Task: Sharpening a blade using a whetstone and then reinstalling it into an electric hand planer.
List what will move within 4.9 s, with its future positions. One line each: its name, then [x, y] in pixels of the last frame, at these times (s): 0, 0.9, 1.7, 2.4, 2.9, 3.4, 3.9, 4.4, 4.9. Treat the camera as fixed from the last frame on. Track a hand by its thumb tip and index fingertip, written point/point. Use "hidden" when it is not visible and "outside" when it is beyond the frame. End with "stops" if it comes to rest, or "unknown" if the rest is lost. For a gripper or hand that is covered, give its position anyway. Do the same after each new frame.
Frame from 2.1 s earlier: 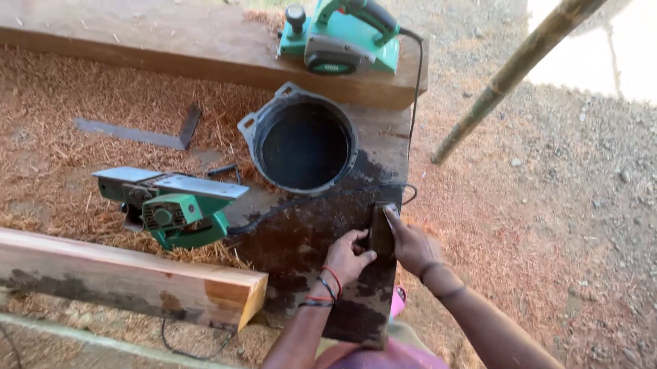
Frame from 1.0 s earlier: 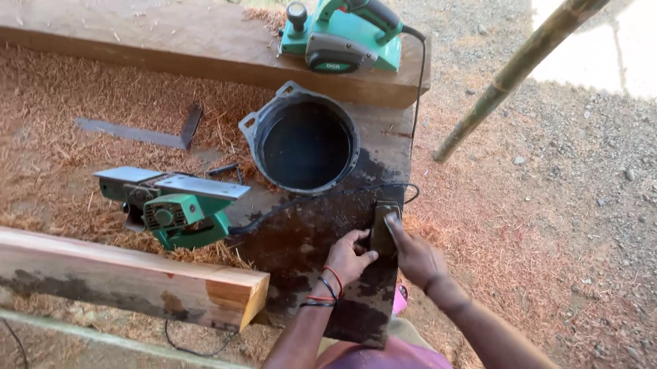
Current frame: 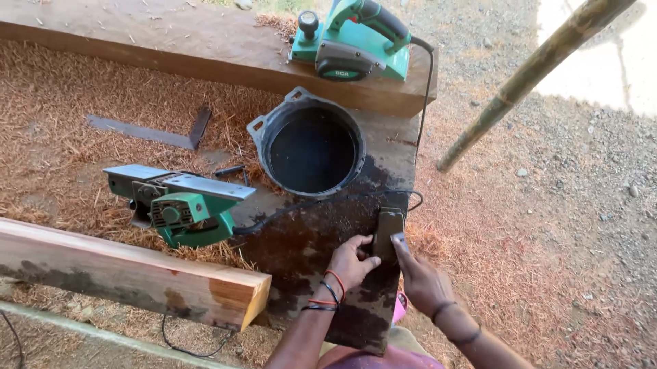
small slotted steel planer blade: [399, 244] [394, 217] [392, 208] [398, 221] [395, 208] [398, 206] [414, 231] [421, 265] [350, 174]
left hand: [378, 259]/[370, 236] [377, 261]/[370, 238] [378, 261]/[370, 237] [378, 261]/[371, 238] [377, 261]/[370, 237] [379, 263]/[371, 239] [407, 245]/[391, 225] [419, 272]/[413, 267] [338, 289]/[313, 259]
right hand: [402, 263]/[393, 237] [397, 236]/[390, 210] [394, 223]/[388, 201] [401, 239]/[395, 213] [396, 226]/[391, 202] [399, 215]/[396, 195] [420, 242]/[415, 231] [438, 261]/[412, 264] [349, 181]/[355, 168]

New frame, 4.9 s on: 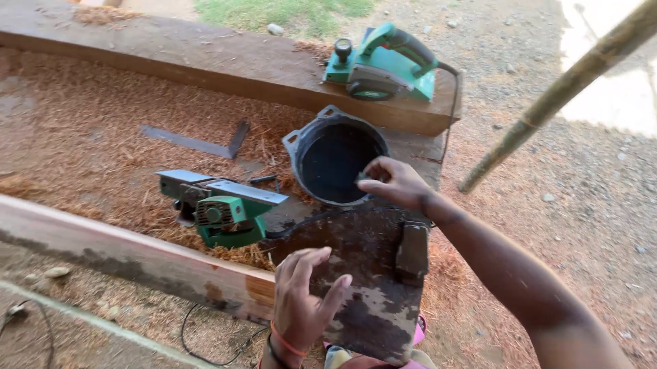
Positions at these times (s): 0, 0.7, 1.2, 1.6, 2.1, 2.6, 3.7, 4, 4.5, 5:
small slotted steel planer blade: [363, 179] [395, 219] [406, 246] [406, 232] [394, 267] [394, 241] [393, 266] [397, 257] [405, 238] [404, 245]
left hand: [349, 278]/[327, 251] [299, 270]/[287, 257] stops
right hand: [363, 186]/[368, 175] [390, 233]/[403, 211] [401, 258]/[412, 240] [398, 240]/[415, 227] [385, 285]/[393, 259] [386, 250]/[401, 235] [382, 284]/[395, 265] [386, 271]/[402, 258] [398, 246]/[412, 239] [395, 254]/[410, 246]

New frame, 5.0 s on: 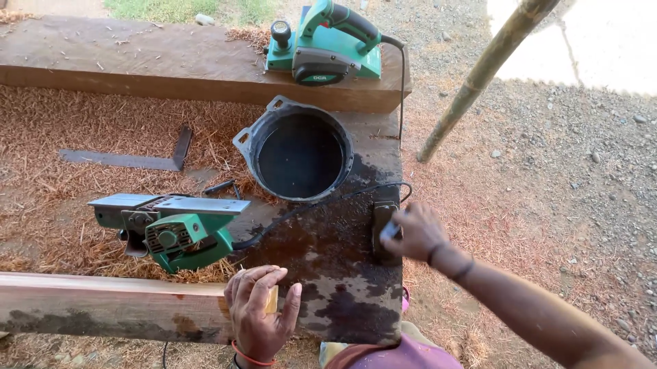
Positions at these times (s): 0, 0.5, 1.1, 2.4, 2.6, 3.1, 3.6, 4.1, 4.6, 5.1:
small slotted steel planer blade: [390, 230] [384, 248] [386, 255] [381, 246] [381, 224] [381, 253] [379, 226] [385, 241] [391, 229] [391, 228]
right hand: [383, 240]/[397, 230] [377, 265]/[388, 245] [380, 275]/[386, 252] [373, 267]/[383, 243] [373, 236]/[384, 217] [375, 275]/[381, 251] [372, 238]/[383, 222] [378, 255]/[390, 241] [387, 237]/[399, 228] [385, 236]/[399, 227]

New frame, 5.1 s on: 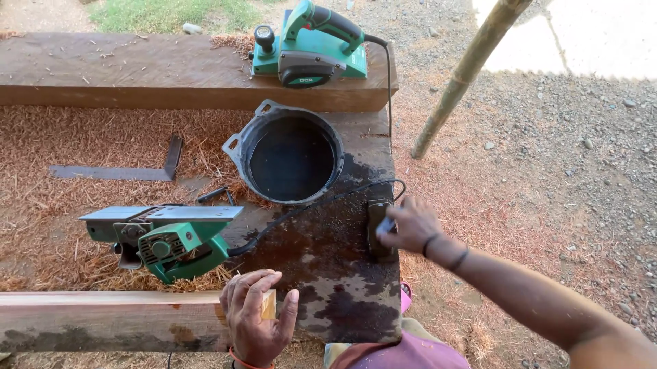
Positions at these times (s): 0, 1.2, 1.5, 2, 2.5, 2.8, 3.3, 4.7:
small slotted steel planer blade: [386, 224] [376, 238] [377, 248] [374, 224] [379, 250] [377, 246] [377, 226] [385, 213]
right hand: [380, 233]/[394, 223] [369, 255]/[379, 235] [370, 267]/[379, 246] [366, 236]/[376, 214] [371, 271]/[379, 247] [370, 266]/[379, 245] [368, 239]/[382, 225] [378, 222]/[392, 209]

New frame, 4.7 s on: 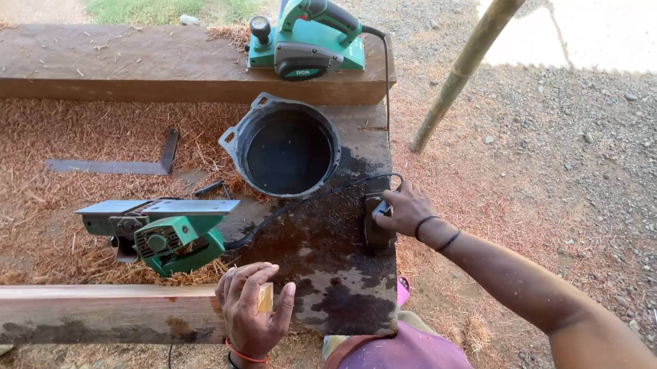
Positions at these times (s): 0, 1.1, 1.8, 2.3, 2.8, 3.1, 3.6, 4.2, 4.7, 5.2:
small slotted steel planer blade: [382, 208] [379, 212] [370, 228] [377, 241] [386, 204] [389, 211] [395, 224] [383, 223] [381, 196] [388, 228]
right hand: [375, 217]/[389, 203] [373, 220]/[388, 212] [364, 242]/[374, 224] [370, 260]/[380, 240] [380, 211]/[393, 199] [417, 162]/[436, 166] [379, 208]/[407, 230] [387, 229]/[377, 205] [383, 209]/[375, 187] [393, 243]/[381, 223]

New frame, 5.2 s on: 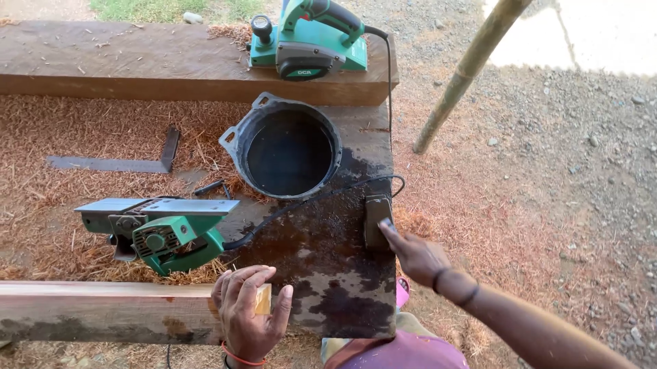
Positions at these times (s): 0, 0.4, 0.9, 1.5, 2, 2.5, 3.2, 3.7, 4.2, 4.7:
small slotted steel planer blade: [388, 230] [388, 232] [382, 209] [386, 223] [380, 206] [376, 194] [379, 196] [384, 206] [408, 261] [420, 288]
left hand: [288, 286]/[271, 272] [289, 285]/[272, 271] [290, 284]/[273, 269] [290, 284]/[272, 270] [290, 284]/[273, 270] [290, 285]/[274, 271] [291, 287]/[274, 274] [295, 289]/[278, 274] [367, 273]/[368, 257] [406, 281]/[403, 273]
right hand: [393, 245]/[381, 225] [394, 249]/[382, 227] [388, 223]/[377, 199] [390, 235]/[380, 213] [384, 218]/[376, 198] [380, 207]/[373, 185] [380, 209]/[373, 187] [389, 208]/[381, 189] [416, 264]/[387, 257] [435, 287]/[397, 267]

